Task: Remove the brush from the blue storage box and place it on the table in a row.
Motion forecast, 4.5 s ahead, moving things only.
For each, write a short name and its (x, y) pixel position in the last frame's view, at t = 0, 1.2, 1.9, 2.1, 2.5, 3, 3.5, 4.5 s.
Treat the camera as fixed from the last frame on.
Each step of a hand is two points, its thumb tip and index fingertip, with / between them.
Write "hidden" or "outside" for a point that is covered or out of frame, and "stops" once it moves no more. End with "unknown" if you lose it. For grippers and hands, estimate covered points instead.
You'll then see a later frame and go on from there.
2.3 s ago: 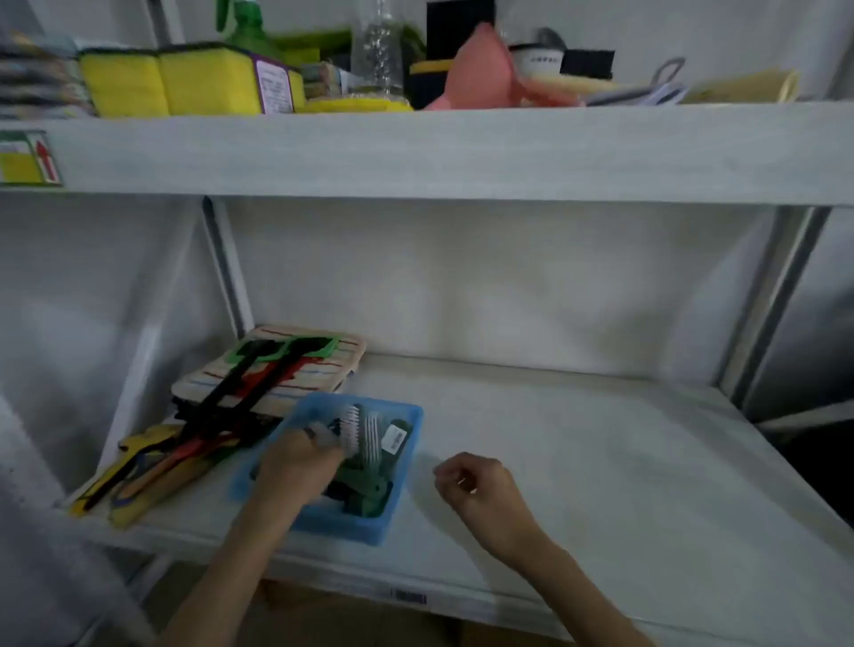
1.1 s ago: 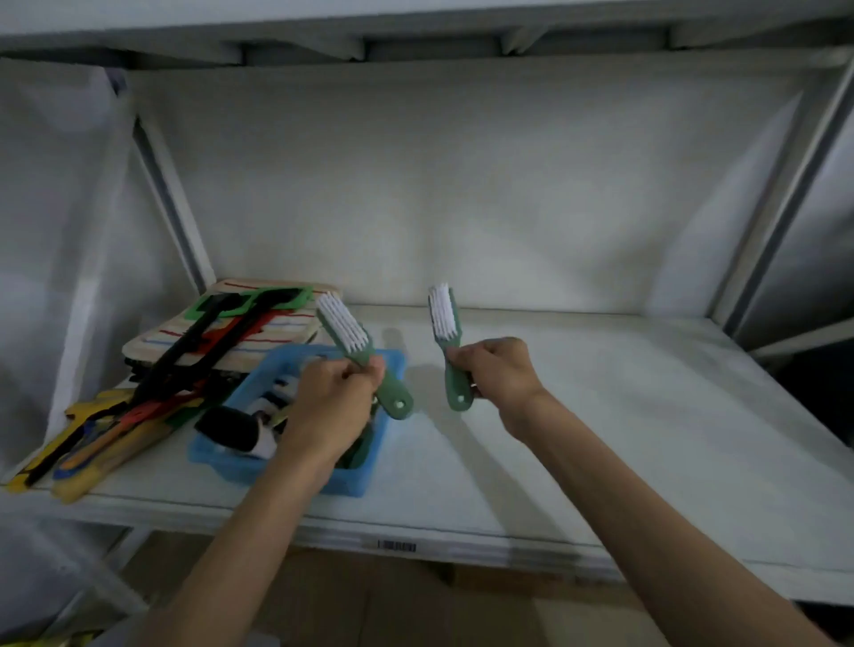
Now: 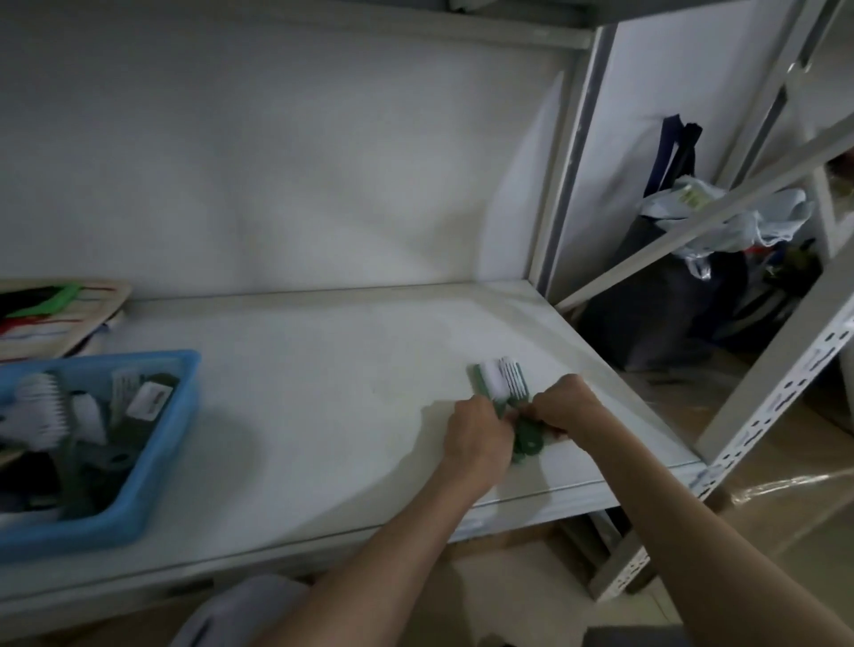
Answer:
green brush with white bristles: (520, 404) (503, 410) stops
dark green brush with white bristles: hidden (41, 437) (22, 418) (53, 363) (340, 417) (416, 403) (412, 404) (402, 407)
gray-blue brush with white bristles: hidden hidden (100, 400) (137, 341) (399, 377) (444, 412) (436, 421) (436, 421)
dark green brush with white bristles: (141, 411) (141, 411) (141, 411) (141, 411) (141, 411) (141, 411) (141, 411) (99, 396)
left hand: (510, 404)/(498, 415) (21, 490)/(28, 519) (35, 448)/(38, 464) (62, 378)/(54, 406) (343, 418)/(336, 443) (441, 415)/(424, 430) (260, 388)/(265, 395) (87, 423)/(79, 453)
right hand: (509, 408)/(541, 411) (108, 428)/(110, 439) (79, 443)/(89, 439) (161, 379)/(146, 387) (395, 411)/(411, 414) (450, 432)/(464, 435) (394, 393)/(395, 401) (99, 426)/(117, 429)

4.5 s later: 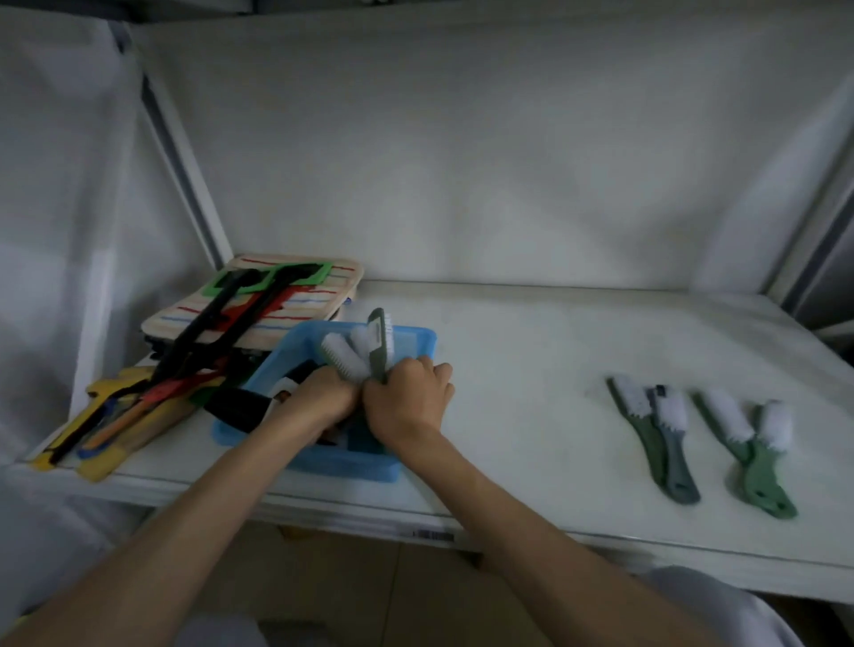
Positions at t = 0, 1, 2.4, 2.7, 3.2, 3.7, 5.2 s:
green brush with white bristles: (350, 368) (563, 409) stops
dark green brush with white bristles: (382, 358) (593, 410) (591, 422) stops
green brush with white bristles: hidden (386, 380) (372, 368) (359, 374) (348, 370) (348, 363) hidden
left hand: (370, 377)/(367, 400) (562, 431)/(561, 440) (367, 390)/(364, 407) (370, 375)/(351, 379) (345, 387)/(339, 395) (346, 376)/(337, 380) (375, 341)/(352, 330)
right hand: (385, 382)/(390, 387) (589, 422)/(599, 422) (388, 408)/(395, 393) (373, 421)/(387, 390) (365, 424)/(388, 390) (360, 417)/(387, 385) (448, 353)/(442, 358)

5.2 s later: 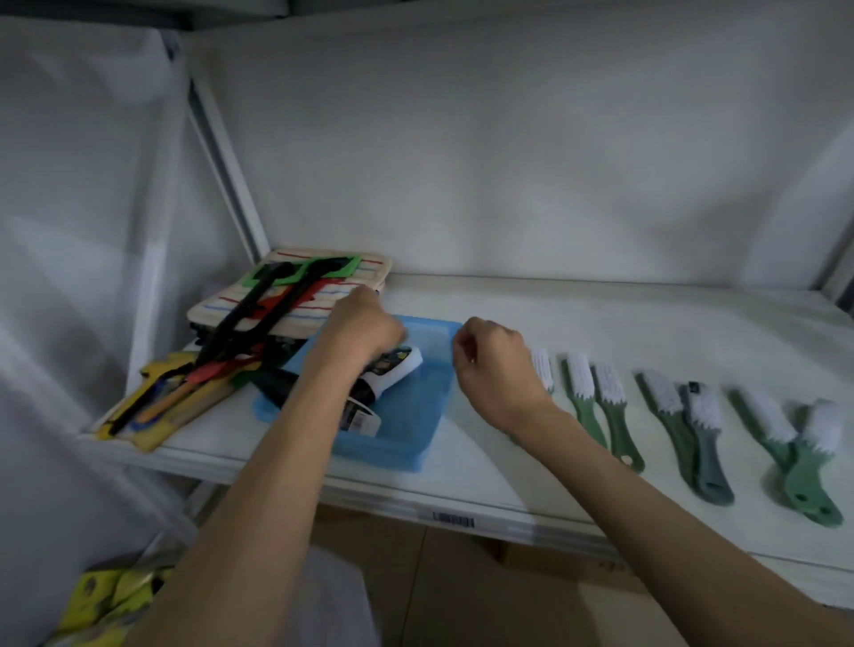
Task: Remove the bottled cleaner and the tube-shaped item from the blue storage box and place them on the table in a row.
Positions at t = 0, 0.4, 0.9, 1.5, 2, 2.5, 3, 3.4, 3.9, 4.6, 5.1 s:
white cleaner bottle with black cap: (314, 403) (315, 402) (341, 396) (446, 234) (520, 286) (521, 292) stops
white cleaner bottle with black cap: (384, 374) (380, 372) (369, 376) (570, 271) (592, 290) stops
white cleaner bottle with black cap: (323, 370) (323, 370) (323, 370) (323, 370) (323, 370) (323, 370) (323, 370) (326, 383) (329, 398) (618, 266) (723, 317)
black and gold tube: (358, 369) (358, 369) (358, 369) (358, 369) (358, 369) (358, 369) (358, 369) (337, 390) (371, 394) (733, 250) (780, 319)
left hand: (398, 329)/(376, 318) (299, 405)/(262, 399) (333, 389)/(325, 368) (433, 195)/(428, 197) (544, 257)/(507, 250) (549, 288)/(503, 263) (349, 320)/(346, 311) (343, 355)/(330, 351) (359, 373)/(339, 359) (649, 249)/(607, 234) (757, 309)/(711, 286)
right hand: (468, 341)/(462, 346) (383, 393)/(384, 361) (378, 373)/(360, 359) (564, 283)/(567, 282) (597, 306)/(602, 294) (601, 330)/(611, 309) (465, 320)/(460, 326) (361, 383)/(359, 355) (389, 378)/(371, 367) (705, 273)/(709, 267) (755, 334)/(765, 328)

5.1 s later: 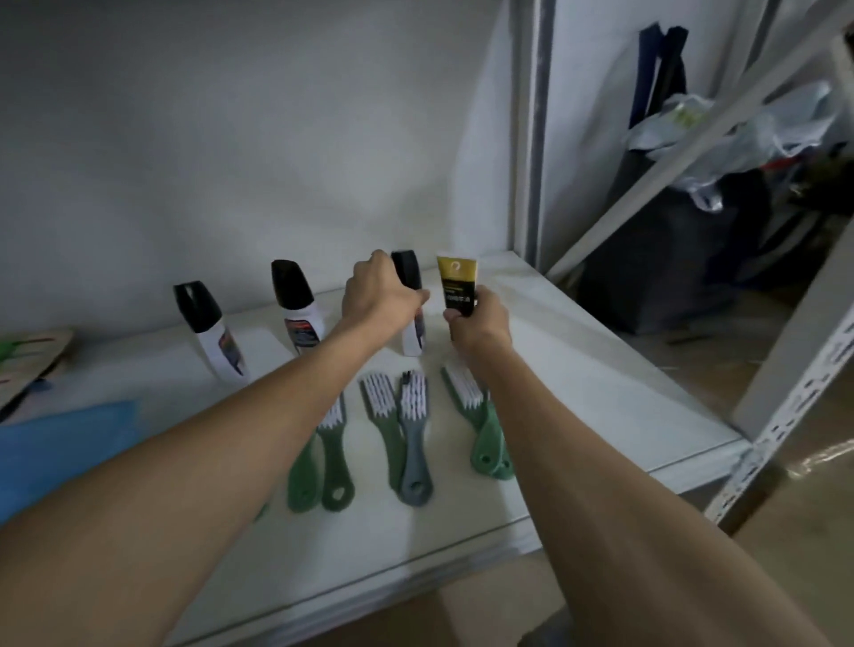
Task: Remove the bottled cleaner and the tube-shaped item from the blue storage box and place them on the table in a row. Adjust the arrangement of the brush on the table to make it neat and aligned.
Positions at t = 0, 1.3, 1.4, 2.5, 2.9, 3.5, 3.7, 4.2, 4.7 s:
green brush with white bristles: (470, 403) (470, 403) (470, 403) (467, 401) (500, 402) (542, 396) (544, 413) (524, 420) (524, 420)
green brush with white bristles: (490, 438) (490, 438) (490, 438) (513, 416) (572, 390) (590, 381) (561, 345) (588, 383) (588, 383)
dark green brush with white bristles: (387, 424) (387, 424) (387, 424) (387, 424) (387, 424) (387, 424) (387, 424) (374, 416) (404, 412)
gray-blue brush with white bristles: (415, 435) (415, 435) (415, 435) (415, 435) (415, 435) (415, 435) (415, 435) (406, 436) (436, 422)
blue plastic storage box: (60, 454) outside outside (19, 515) stops
left hand: (431, 287)/(393, 274) (41, 513)/(20, 478) (58, 512)/(63, 481) (502, 440)/(498, 439) (542, 445)/(521, 401) (591, 438)/(558, 394) (546, 420)/(539, 408) (389, 461)/(390, 460) (434, 459)/(427, 442)
right hand: (446, 309)/(455, 300) (336, 362)/(334, 339) (323, 372)/(317, 348) (513, 417)/(524, 423) (565, 384)/(584, 364) (592, 386)/(617, 364) (555, 350)/(576, 347) (402, 432)/(416, 437) (427, 424)/(450, 416)

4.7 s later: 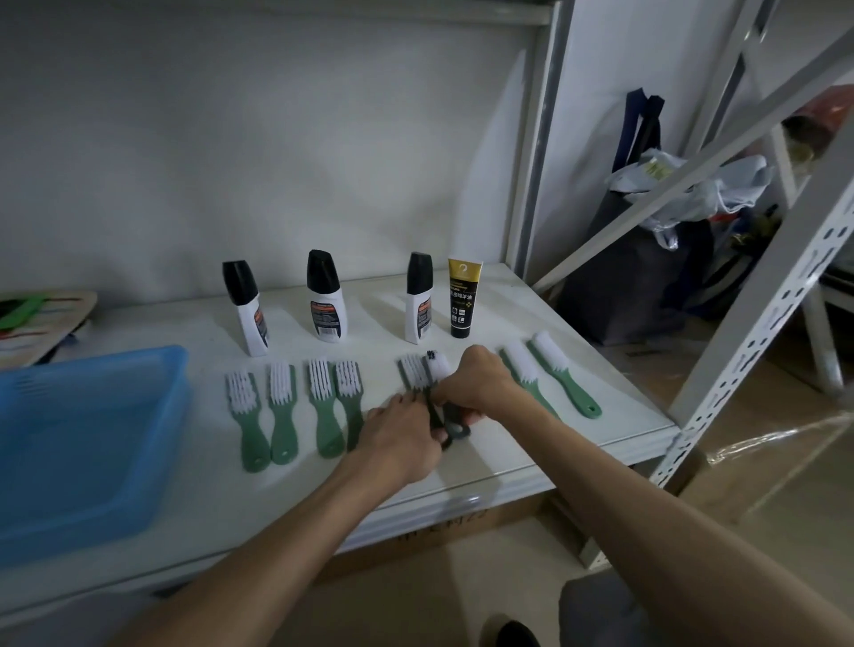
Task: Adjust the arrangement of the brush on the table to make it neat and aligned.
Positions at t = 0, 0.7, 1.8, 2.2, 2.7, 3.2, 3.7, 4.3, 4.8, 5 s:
dark green brush with white bristles: (419, 384) hidden (480, 394) (480, 394) (480, 394) (480, 394) (480, 394) (477, 376) (461, 363) (443, 379)
gray-blue brush with white bristles: (447, 392) (453, 346) (295, 349) (235, 416) (217, 441) stops
green brush with white bristles: (324, 407) (324, 407) hidden hidden (381, 399) (386, 391) (405, 400) (415, 392) (412, 390) (405, 391)
dark green brush with white bristles: (351, 402) (351, 402) (351, 402) (351, 402) (351, 402) (410, 409) (441, 393) (446, 389) (448, 377) (441, 378)
green brush with white bristles: (248, 420) (248, 420) (306, 387) (314, 392) (323, 399) (332, 405) stops
green brush with white bristles: (283, 412) (283, 412) hidden hidden (363, 398) stops
left hand: (441, 423)/(433, 411) (508, 417)/(486, 406) (404, 452)/(408, 408) unknown
right hand: (437, 395)/(457, 389) (444, 353)/(469, 346) (297, 356)/(319, 348) (233, 418)/(250, 396) (248, 396)/(276, 379) (420, 410)/(435, 407) (453, 404)/(458, 396) (496, 403)/(498, 390) (470, 389)/(474, 383) (450, 402)/(453, 401)

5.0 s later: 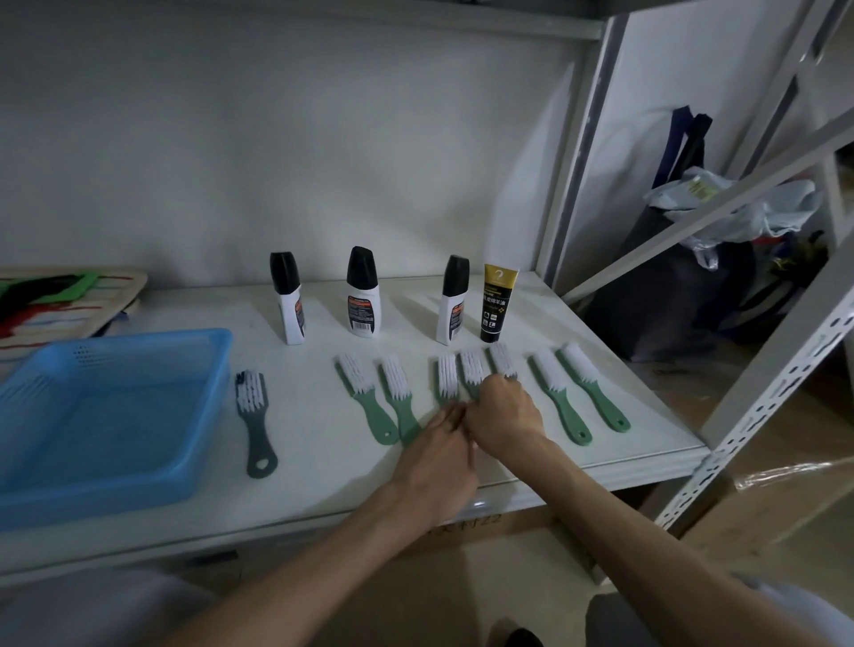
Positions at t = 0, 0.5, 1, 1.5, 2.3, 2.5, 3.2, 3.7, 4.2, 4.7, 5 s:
green brush with white bristles: (594, 388) (594, 388) (594, 388) (594, 388) (594, 388) (594, 388) (594, 388) (594, 388) (594, 388) (589, 381) (590, 371)
gray-blue brush with white bristles: (256, 422) (256, 422) (256, 422) (256, 422) (270, 405) (285, 388) stops
green brush with white bristles: (448, 387) (438, 383) (416, 386) (416, 386) (416, 386) (416, 386) (416, 386) (416, 386) (430, 380) (437, 383) (437, 383)
dark green brush with white bristles: (474, 379) (473, 380) (444, 388) (444, 388) (444, 388) (444, 388) (444, 388) (444, 388) (444, 388) (454, 372) (465, 367)
green brush with white bristles: (367, 399) (367, 399) (360, 387) (355, 393) (342, 404) (342, 404) (347, 390) (346, 389) (346, 398) stops
green brush with white bristles: (400, 399) (400, 399) (394, 386) (390, 382) (392, 398) (392, 398) (389, 381) (395, 379) (394, 386) (395, 395) (395, 395)
left hand: (470, 431)/(476, 392) (468, 423)/(467, 380) (393, 435)/(393, 409) (373, 430)/(369, 433) (287, 455)/(272, 406) (278, 439)/(282, 382) (341, 435)/(362, 389) (350, 433)/(367, 383) (429, 441)/(429, 396) (496, 428)/(491, 378) (486, 420)/(486, 374)
right hand: (480, 403)/(482, 403) (472, 400)/(478, 400) (401, 407)/(403, 417) (402, 404)/(402, 403) (484, 376)/(495, 373) (454, 397)/(457, 401) (388, 404)/(395, 397) (389, 397)/(402, 397) (444, 404)/(447, 402) (580, 385)/(601, 381) (588, 382)/(602, 376)

